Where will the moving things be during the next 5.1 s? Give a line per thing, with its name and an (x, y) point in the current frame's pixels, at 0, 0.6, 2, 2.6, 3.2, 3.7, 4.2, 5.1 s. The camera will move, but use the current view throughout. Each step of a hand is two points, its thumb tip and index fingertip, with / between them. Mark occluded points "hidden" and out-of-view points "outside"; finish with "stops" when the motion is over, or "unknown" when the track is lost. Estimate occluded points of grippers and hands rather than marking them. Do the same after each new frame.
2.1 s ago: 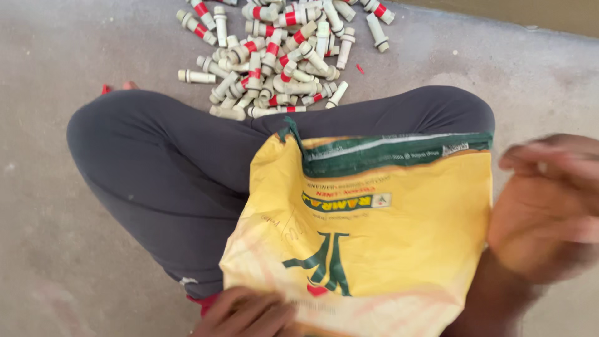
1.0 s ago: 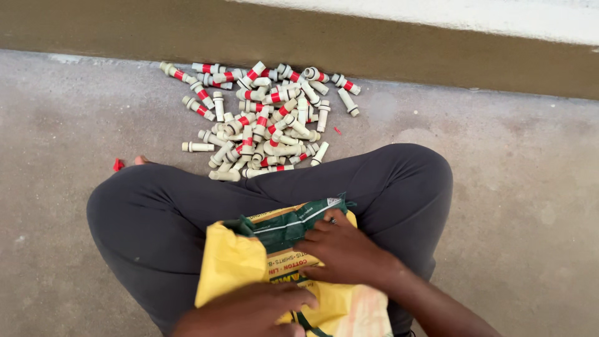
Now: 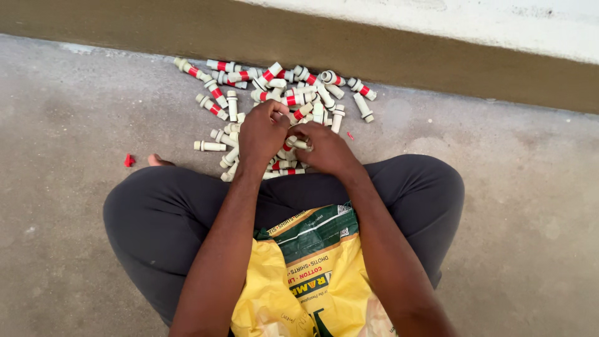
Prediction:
cream plastic plug with black ring: hidden hidden (305, 105) (311, 109) (314, 121) (311, 127) (316, 127) (329, 132)
strip of red tape: hidden hidden (306, 105) (312, 109) (315, 121) (311, 127) (316, 128) (327, 132)
plain off-white plastic plug: (363, 108) (363, 108) (379, 135) (393, 131) stops
left hand: (284, 119)/(284, 114) (293, 109)/(288, 101) (307, 119)/(297, 104) (307, 119)/(302, 98) (308, 130)/(306, 112) (313, 136)/(311, 119) (317, 137)/(312, 120) (319, 137)/(317, 122)
right hand: (299, 151)/(294, 134) (304, 133)/(304, 119) (381, 130)/(392, 120) (316, 118)/(319, 94) (326, 126)/(320, 108) (323, 132)/(319, 114) (328, 130)/(321, 114) (338, 141)/(338, 114)

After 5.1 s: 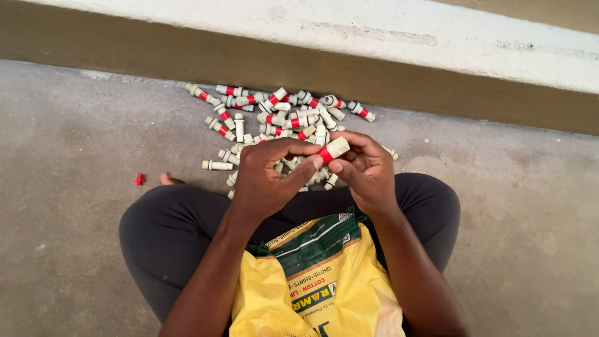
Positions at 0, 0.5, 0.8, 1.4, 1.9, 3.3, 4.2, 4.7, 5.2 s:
cream plastic plug with black ring: (327, 154) (326, 155) (324, 157) (314, 161) (317, 154) (309, 146) (315, 149) stops
strip of red tape: (325, 155) (323, 156) (317, 158) (310, 168) (317, 154) (309, 146) (315, 149) stops
left hand: (317, 161)/(315, 146) (318, 162)/(320, 142) (318, 165)/(315, 149) (304, 163)/(298, 156) (305, 163)/(303, 139) (320, 170)/(301, 143) (320, 172)/(305, 147) stops
right hand: (336, 163)/(335, 136) (333, 165)/(336, 142) (327, 169)/(330, 146) (316, 173)/(318, 143) (328, 160)/(326, 133) (321, 151)/(321, 145) (326, 151)/(326, 153) (329, 150)/(328, 149) (327, 149)/(325, 146)

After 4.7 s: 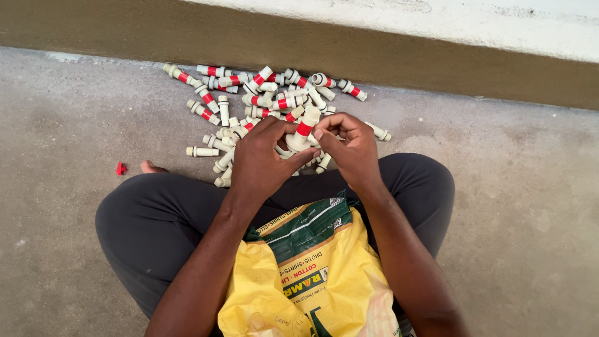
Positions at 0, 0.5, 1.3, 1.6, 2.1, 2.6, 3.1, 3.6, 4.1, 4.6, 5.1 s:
strip of red tape: (303, 130) (305, 131) (306, 129) (308, 133) (310, 127) (304, 130) (305, 138) (298, 142) (294, 139) (307, 133) (304, 129)
left hand: (316, 157)/(294, 132) (314, 157)/(295, 130) (319, 158)/(309, 134) (314, 150)/(309, 131) (302, 138)/(296, 113) (299, 136)/(295, 125) (297, 140)/(293, 137) (290, 140)/(284, 142) (286, 137)/(280, 141) (305, 147)/(300, 121) (298, 138)/(283, 103)
right hand: (319, 133)/(318, 133) (317, 132)/(316, 128) (319, 131)/(316, 117) (321, 130)/(320, 98) (328, 126)/(324, 109) (318, 131)/(315, 110) (313, 135)/(307, 114) (307, 139)/(299, 120) (306, 140)/(301, 119) (325, 129)/(319, 111) (323, 140)/(323, 121)

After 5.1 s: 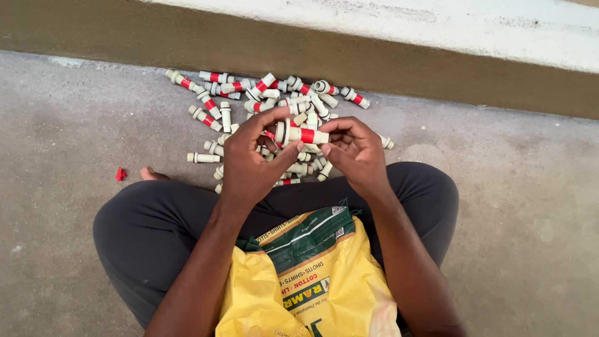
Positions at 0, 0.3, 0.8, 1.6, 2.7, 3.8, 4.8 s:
cream plastic plug with black ring: (302, 135) (304, 136) (302, 137) (302, 140) (300, 140) (303, 146) (304, 147)
strip of red tape: (307, 136) (311, 139) (310, 141) stops
left hand: (301, 144)/(287, 109) (304, 146)/(295, 112) (304, 146)/(298, 114) (304, 150)/(301, 114) (303, 148)/(299, 116) (306, 155)/(304, 122) (302, 158)/(304, 127)
right hand: (325, 146)/(325, 127) (322, 147)/(325, 134) (316, 148)/(314, 130) (316, 147)/(313, 135) (317, 151)/(316, 141) (321, 139)/(318, 144) (317, 137)/(304, 137)

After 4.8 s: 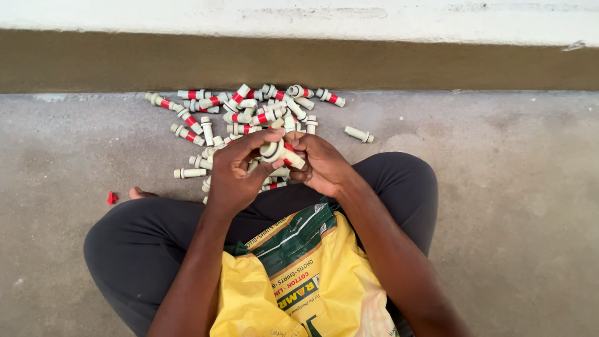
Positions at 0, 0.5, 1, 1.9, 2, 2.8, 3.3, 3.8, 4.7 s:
cream plastic plug with black ring: (282, 154) (281, 150) (293, 156) (286, 159) (285, 157) (261, 134) (280, 144) (296, 157) (338, 140)
strip of red tape: (288, 152) (289, 146) (295, 150) (288, 164) (287, 162) (266, 154) (295, 147) (421, 61) (376, 91)
left hand: (280, 165)/(277, 135) (278, 160)/(270, 129) (289, 166)/(284, 136) (281, 165)/(277, 143) (280, 163)/(275, 141) (256, 139)/(247, 116) (281, 154)/(271, 128) (291, 170)/(283, 146) (337, 146)/(327, 130)
right hand: (295, 143)/(283, 144) (314, 127)/(290, 145) (305, 139)/(297, 144) (293, 146)/(277, 149) (291, 149)/(277, 154) (275, 166)/(275, 177) (320, 141)/(323, 156) (454, 73)/(439, 94) (383, 99)/(376, 91)

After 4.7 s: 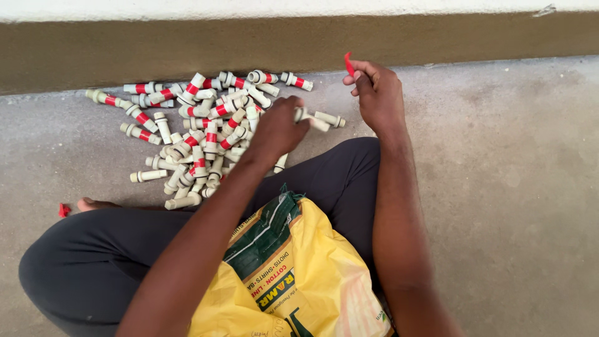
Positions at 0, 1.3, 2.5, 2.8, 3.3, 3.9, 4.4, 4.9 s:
cream plastic plug with black ring: (312, 120) hidden hidden hidden (322, 146) (318, 116) (352, 98) (344, 87)
strip of red tape: (349, 65) (363, 78) hidden hidden hidden hidden hidden (403, 93)
plain white plastic plug: (276, 112) (276, 112) (276, 112) (276, 112) (276, 112) (276, 112) (287, 106) (287, 111)
left hand: (311, 126)/(301, 109) (293, 162)/(293, 149) (244, 166)/(240, 145) (248, 168)/(243, 147) (249, 167)/(246, 147) (275, 153)/(272, 137) (294, 126)/(288, 127) (334, 102)/(327, 74)
right hand: (357, 72)/(349, 64) (369, 76)/(361, 65) (356, 169)/(355, 163) (352, 166)/(351, 160) (344, 172)/(342, 162) (326, 133)/(332, 105) (361, 102)/(363, 83) (397, 97)/(396, 74)

